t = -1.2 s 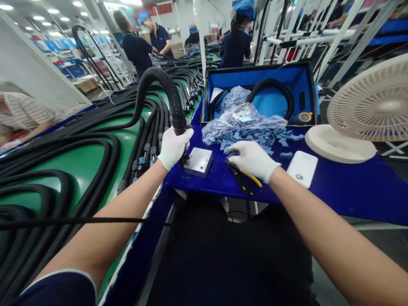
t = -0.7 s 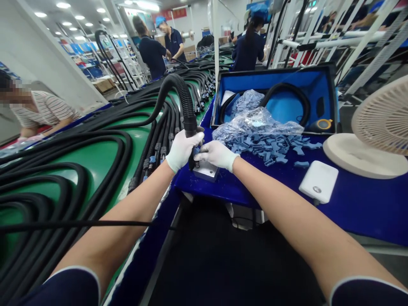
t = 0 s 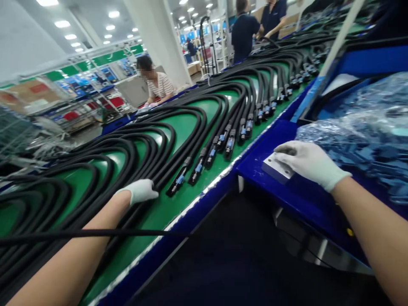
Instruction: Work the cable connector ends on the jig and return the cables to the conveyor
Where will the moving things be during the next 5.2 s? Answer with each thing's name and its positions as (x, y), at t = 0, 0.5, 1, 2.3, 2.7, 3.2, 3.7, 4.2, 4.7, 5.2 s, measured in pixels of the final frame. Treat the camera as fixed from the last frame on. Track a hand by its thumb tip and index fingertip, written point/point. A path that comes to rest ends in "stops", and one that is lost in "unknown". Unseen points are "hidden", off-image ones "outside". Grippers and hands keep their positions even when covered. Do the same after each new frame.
black corrugated hose with connector: (164, 173) (138, 183) (191, 100) (259, 124) (262, 121) (258, 122) (267, 117) (273, 128) (297, 115) (330, 15)
yellow and black pliers: (355, 214) (355, 214) (355, 214) (338, 185) (359, 190) (358, 192) outside stops
left hand: (158, 193)/(156, 190) (139, 202)/(137, 198) (195, 131)/(197, 131) (321, 164)/(323, 158) (360, 155)/(358, 146) (369, 159)/(359, 148) (359, 194)/(374, 192) (353, 212)/(391, 190) (341, 189)/(332, 190) (331, 107)/(322, 104)
right hand: (277, 154)/(275, 152) (274, 159)/(272, 157) (224, 204)/(224, 195) (345, 204)/(327, 196) (345, 206)/(331, 184) (338, 201)/(329, 195) (367, 208)/(363, 188) (357, 224)/(362, 178) (373, 220)/(390, 186) (406, 185)/outside

